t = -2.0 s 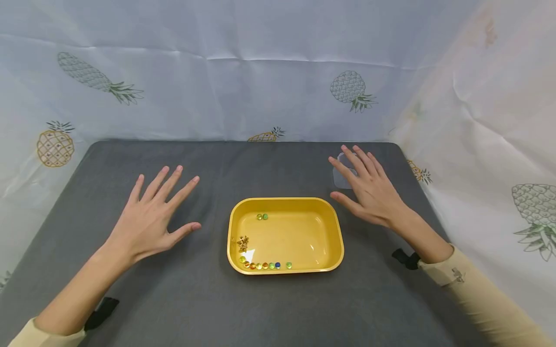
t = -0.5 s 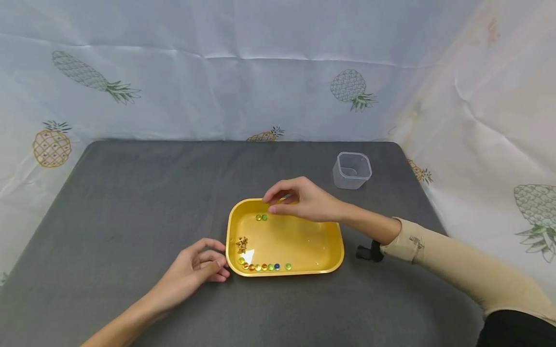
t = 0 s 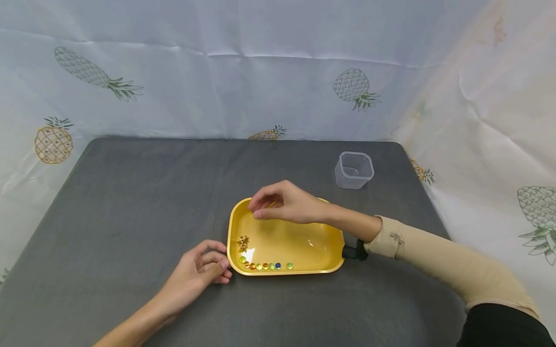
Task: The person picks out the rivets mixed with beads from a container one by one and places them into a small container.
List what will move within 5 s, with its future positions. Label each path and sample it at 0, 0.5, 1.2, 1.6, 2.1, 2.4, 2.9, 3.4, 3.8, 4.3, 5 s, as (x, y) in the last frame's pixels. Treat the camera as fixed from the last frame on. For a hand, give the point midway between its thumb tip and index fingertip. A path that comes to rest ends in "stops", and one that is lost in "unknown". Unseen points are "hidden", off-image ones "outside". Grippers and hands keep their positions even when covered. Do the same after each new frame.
right hand: (253, 215) (243, 224) (238, 236) (240, 238) (244, 243) stops

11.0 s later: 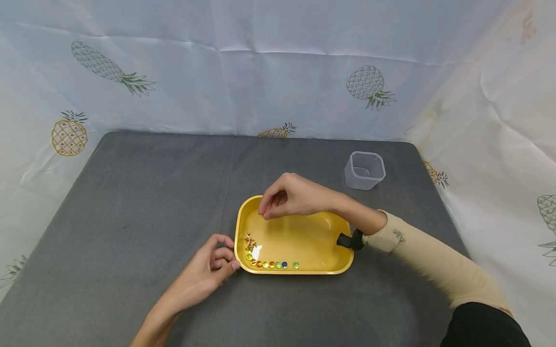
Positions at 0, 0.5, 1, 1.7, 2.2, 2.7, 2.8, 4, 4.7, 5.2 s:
small gold rivet: (261, 216) (272, 202) (288, 186) (322, 167) (341, 162) (352, 161) (353, 162) hidden hidden hidden
right hand: (263, 219) (273, 205) (292, 188) (327, 168) (346, 163) (358, 162) (359, 162) (363, 165) stops

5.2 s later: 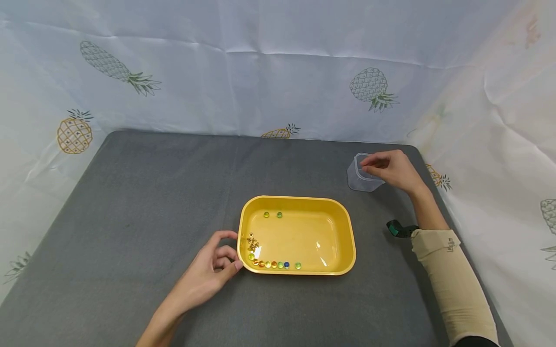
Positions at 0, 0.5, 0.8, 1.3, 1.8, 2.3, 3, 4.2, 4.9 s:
right hand: (366, 168) (365, 167) (363, 166) (343, 165) (318, 170) (289, 184) (257, 211) (253, 240) (256, 243)

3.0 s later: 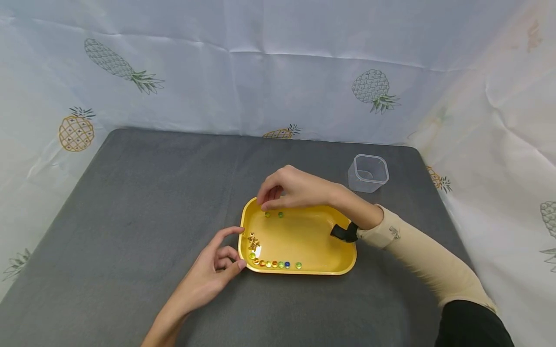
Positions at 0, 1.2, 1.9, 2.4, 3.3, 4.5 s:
right hand: (260, 210) (255, 240) (257, 243) stops

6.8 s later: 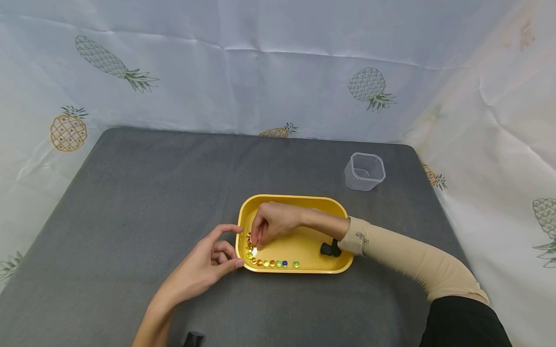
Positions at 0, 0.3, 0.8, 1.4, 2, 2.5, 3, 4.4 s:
small gold rivet: (256, 248) (257, 247) (258, 241) (263, 229) (281, 211) (302, 197) (315, 189) (354, 168)
right hand: (255, 250) (256, 249) (257, 243) (263, 231) (282, 214) (304, 199) (320, 192) (361, 170)

